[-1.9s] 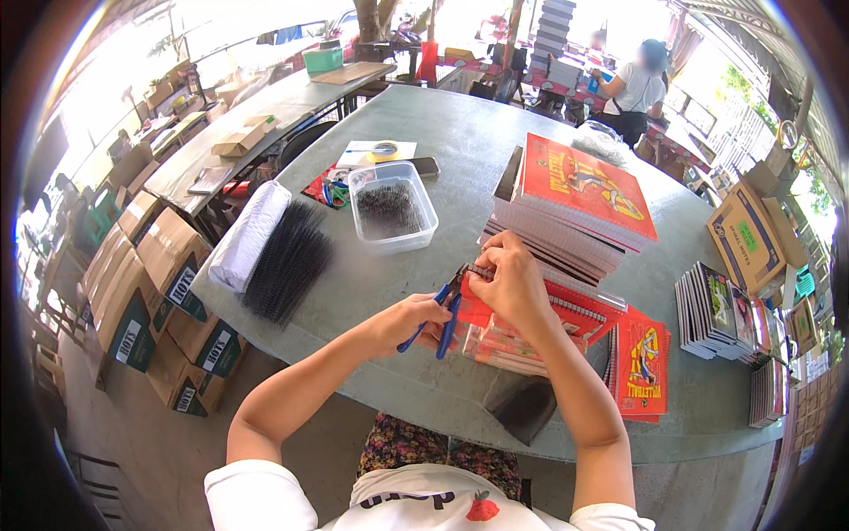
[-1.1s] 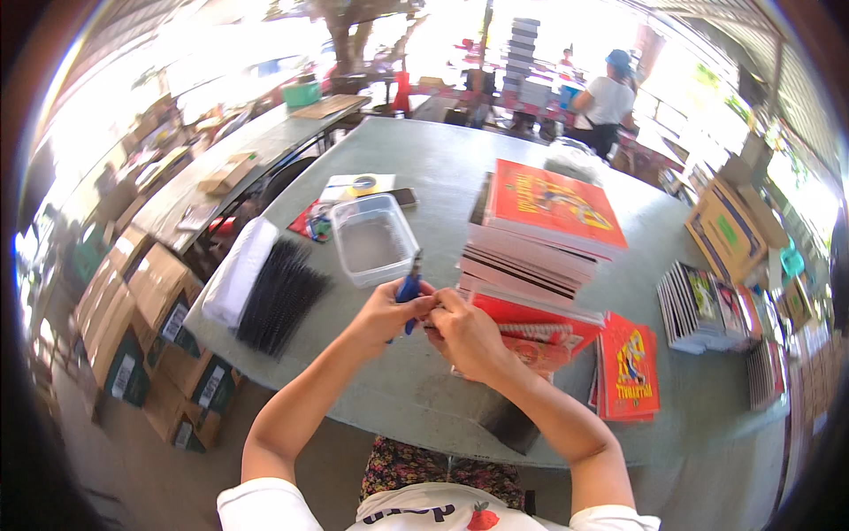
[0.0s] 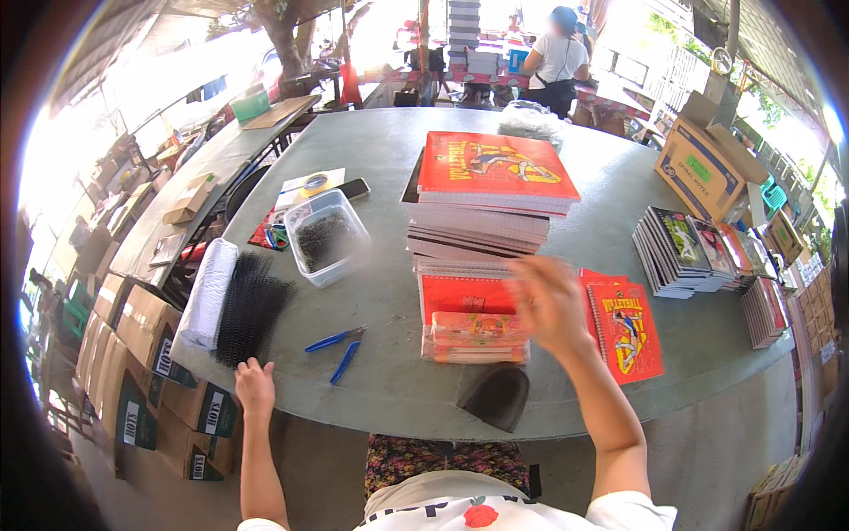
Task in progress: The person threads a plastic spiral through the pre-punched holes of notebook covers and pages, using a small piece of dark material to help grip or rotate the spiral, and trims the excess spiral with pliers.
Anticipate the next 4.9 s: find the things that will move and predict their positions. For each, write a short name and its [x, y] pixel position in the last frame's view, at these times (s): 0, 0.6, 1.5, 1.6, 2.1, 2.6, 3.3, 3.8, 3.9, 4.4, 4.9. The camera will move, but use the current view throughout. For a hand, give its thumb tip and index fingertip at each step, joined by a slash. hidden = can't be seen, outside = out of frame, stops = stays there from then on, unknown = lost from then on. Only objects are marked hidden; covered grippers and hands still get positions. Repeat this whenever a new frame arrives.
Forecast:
dark rounded grip pad: [495, 398] [495, 398] [495, 398] [495, 398] [495, 398] [495, 398] [381, 292] [402, 287] [441, 332] [466, 328] [484, 338]
red volleyball notebook: [467, 296] [483, 304] [484, 299] [480, 300] [472, 304] [481, 293] [489, 303] [499, 306] [497, 299] [489, 295] [481, 296]
black plastic spiral: hidden hidden [385, 294] [354, 318] [344, 295] hidden hidden hidden [405, 279] [430, 271] [429, 273]
left hand: [260, 363]/[252, 369] [305, 295]/[311, 275] [404, 289]/[399, 281] [402, 292]/[398, 283] [403, 284]/[398, 278] [438, 306]/[431, 281] [393, 308]/[397, 288] [414, 308]/[423, 286] [427, 320]/[436, 301] [444, 311]/[453, 291] [467, 320]/[477, 302]
right hand: [508, 286]/[511, 264] [434, 303]/[435, 285] [423, 294]/[422, 282] [423, 295]/[421, 282] [426, 280]/[438, 274] [442, 274]/[446, 268] [464, 299]/[462, 288] [484, 306]/[479, 291] [495, 304]/[492, 292] [513, 298]/[511, 292] [510, 297]/[510, 290]

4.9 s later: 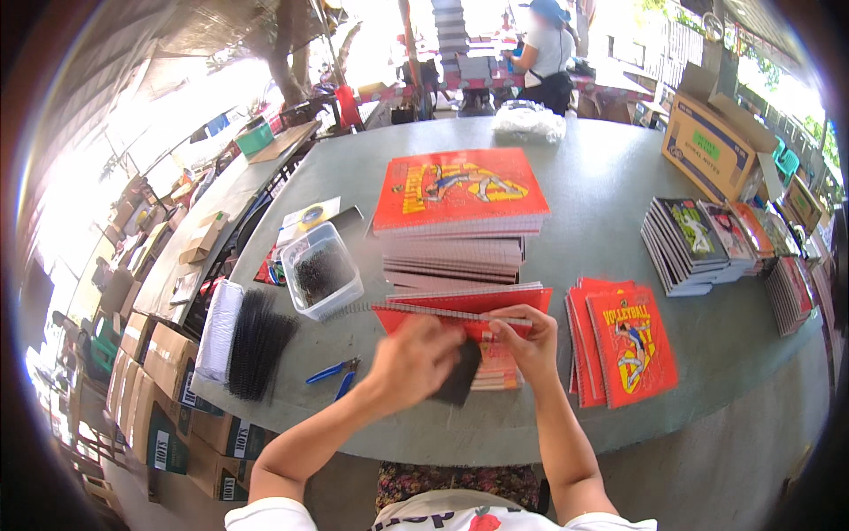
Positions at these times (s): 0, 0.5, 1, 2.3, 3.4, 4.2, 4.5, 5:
blue-handled pliers: [338, 374] [338, 374] [338, 374] [338, 374] [370, 357] [370, 345] [372, 355] [348, 305]
dark rounded grip pad: [456, 370] [474, 337] [506, 365] [484, 419] stops
red volleyball notebook: [458, 325] [461, 324] [469, 327] [457, 337] [462, 326] [443, 336] [450, 338] [456, 351]
black plastic spiral: [398, 308] [426, 305] [449, 311] [438, 323] [467, 298] [478, 304] [485, 310] [484, 332]
left hand: [442, 351]/[449, 334] [456, 330]/[466, 306] [496, 357]/[498, 337] [520, 337]/[515, 322] [372, 378]/[374, 361] [378, 350]/[389, 352] [373, 335]/[402, 354] [372, 314]/[371, 313]
right hand: [489, 323]/[491, 315] [527, 318]/[500, 321] [535, 320]/[513, 316] [505, 340]/[502, 330] [392, 314]/[385, 299] [394, 313]/[392, 304] [397, 315]/[400, 306] [391, 347]/[383, 331]

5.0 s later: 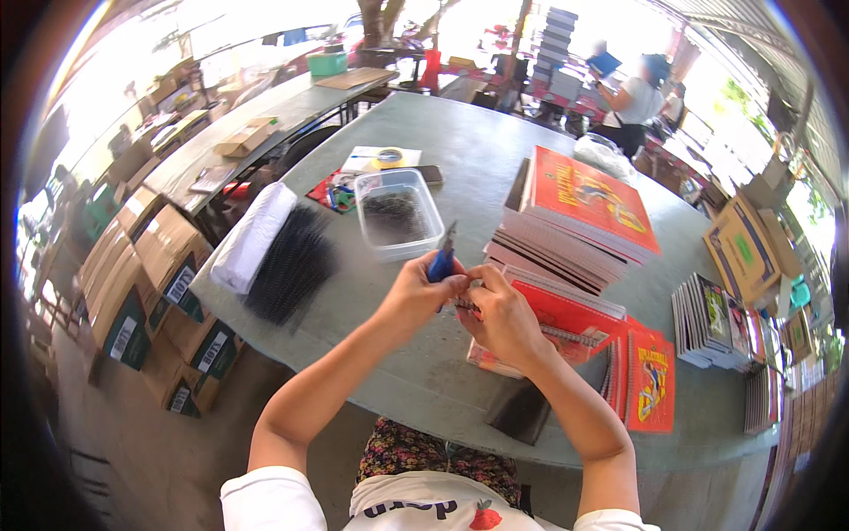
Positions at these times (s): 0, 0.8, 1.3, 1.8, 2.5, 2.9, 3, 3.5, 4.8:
blue-handled pliers: [443, 259] [351, 321] [344, 328] stops
dark rounded grip pad: [520, 412] [520, 412] [520, 412] [520, 412] [520, 412] [520, 412] [520, 412] [520, 412] [482, 329]
red volleyball notebook: [535, 335] [644, 380] [637, 366] stops
black plastic spiral: [537, 327] [622, 397] [609, 364] hidden hidden hidden hidden hidden hidden
black plastic spiral: hidden hidden hidden [302, 261] [442, 290] [434, 303] [428, 306] [429, 284] [420, 283]
left hand: [458, 276]/[453, 275] [353, 326]/[336, 307] [278, 308]/[272, 307] [261, 261]/[253, 247] [449, 297]/[450, 279] [469, 300]/[468, 286] [467, 298]/[467, 286] [452, 289]/[449, 277] [454, 320]/[476, 297]
right hand: [467, 314]/[464, 296] [668, 397]/[666, 392] [668, 376]/[673, 373] [501, 287]/[504, 272] [471, 300]/[494, 288] [489, 296]/[485, 285] [488, 298]/[484, 283] [482, 288]/[483, 278] [521, 317]/[522, 306]

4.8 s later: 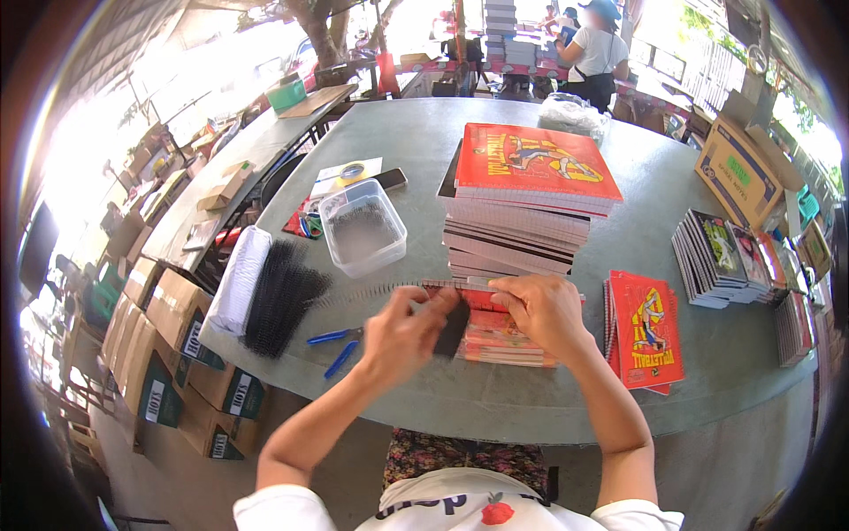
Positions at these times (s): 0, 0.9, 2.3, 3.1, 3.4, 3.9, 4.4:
dark rounded grip pad: [446, 325] [456, 351] [486, 320] [522, 340] [543, 322] [526, 402] [526, 402]
red volleyball notebook: [501, 300] [500, 302] [522, 291] [513, 291] [513, 292] [522, 303] [503, 305]
black plastic spiral: [385, 289] [444, 286] [477, 270] [494, 273] [495, 269] [497, 295] [485, 288]
left hand: [425, 319]/[439, 293] [452, 335]/[453, 313] [468, 305]/[475, 287] [512, 313]/[528, 293] [534, 292]/[543, 273] [541, 321]/[540, 306] [570, 314]/[573, 304]
right hand: [497, 303]/[498, 292] [699, 509]/outside [544, 298]/[544, 293] [576, 291]/[548, 286] [578, 292]/[546, 285] [551, 311]/[556, 286] [559, 318]/[552, 306]

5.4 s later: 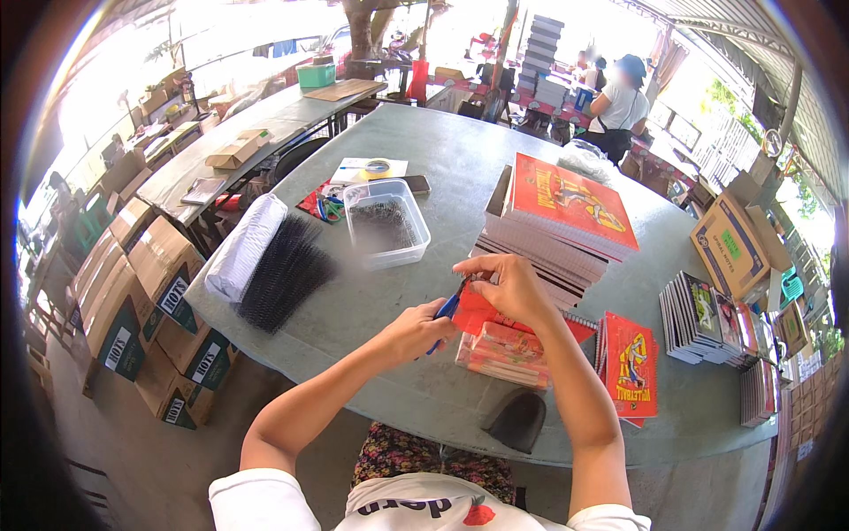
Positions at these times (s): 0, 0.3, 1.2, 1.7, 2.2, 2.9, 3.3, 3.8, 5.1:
blue-handled pliers: [447, 309] [445, 300] [410, 324] [436, 331] [393, 339] stops
red volleyball notebook: [523, 316] [522, 322] [523, 302] [697, 328] [640, 369] stops
batch of red unbound notebooks: [570, 204] [570, 204] [570, 204] [570, 204] [570, 204] [579, 207] [587, 207] [589, 255] [539, 304]
left hand: [452, 327]/[452, 326] [439, 319]/[441, 306] [416, 331]/[419, 322] [435, 348]/[432, 332] [394, 351]/[380, 325] [394, 345]/[380, 326] [430, 314]/[418, 286] [538, 280]/[533, 233] [295, 290]/[291, 285]
right hand: [473, 286]/[461, 271] [470, 288]/[458, 279] [550, 319]/[565, 302] [675, 353]/[685, 339] [598, 255]/[602, 240] [535, 238]/[532, 218] [558, 231]/[542, 218] [619, 320]/[652, 276] [521, 342]/[523, 321]

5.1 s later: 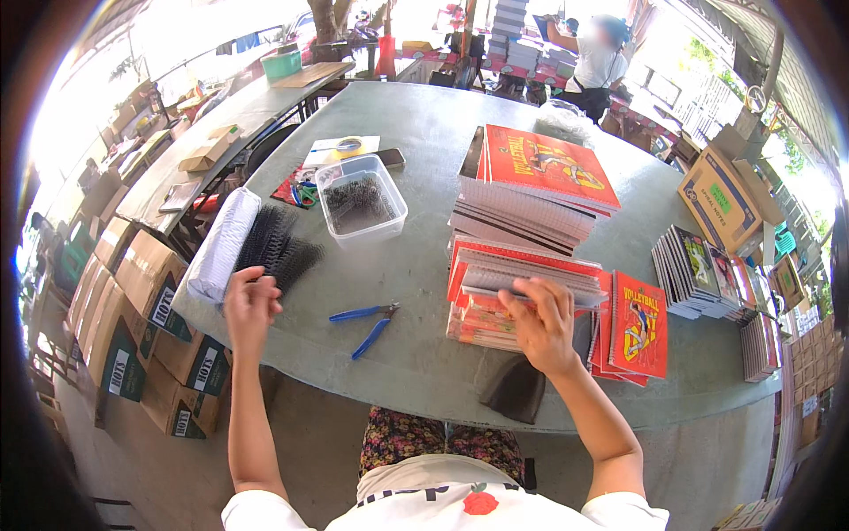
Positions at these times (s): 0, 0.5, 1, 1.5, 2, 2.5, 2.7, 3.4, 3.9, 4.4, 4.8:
dark rounded grip pad: [515, 390] [515, 390] [515, 390] [515, 390] [515, 390] [515, 390] [515, 390] [515, 390] [509, 391] [466, 328] [457, 266]
red volleyball notebook: [531, 299] [526, 286] [533, 299] [532, 295] [535, 296] [537, 289] [531, 293] [527, 289] [532, 297] [516, 290] [519, 295]
black plastic spiral: [272, 255] [271, 252] [343, 269] [449, 292] [440, 292] [459, 273] [451, 277] [427, 272] [436, 272] [433, 273] hidden
left hand: [271, 282]/[266, 278] [276, 277]/[268, 278] [362, 289]/[360, 260] [445, 300]/[448, 285] [434, 299]/[433, 288] [463, 282]/[460, 273] [450, 280]/[446, 281] [437, 275]/[439, 263] [506, 367]/[511, 340] [450, 305]/[463, 289] [459, 281]/[470, 260]
right hand: [509, 308]/[508, 286] [515, 281]/[504, 260] [509, 309]/[500, 288] [495, 294]/[504, 260] [518, 297]/[508, 282] [494, 275]/[493, 263] [485, 278]/[479, 267] [462, 278]/[471, 271] [497, 284]/[505, 277] [524, 286]/[524, 286] [522, 287]/[525, 286]

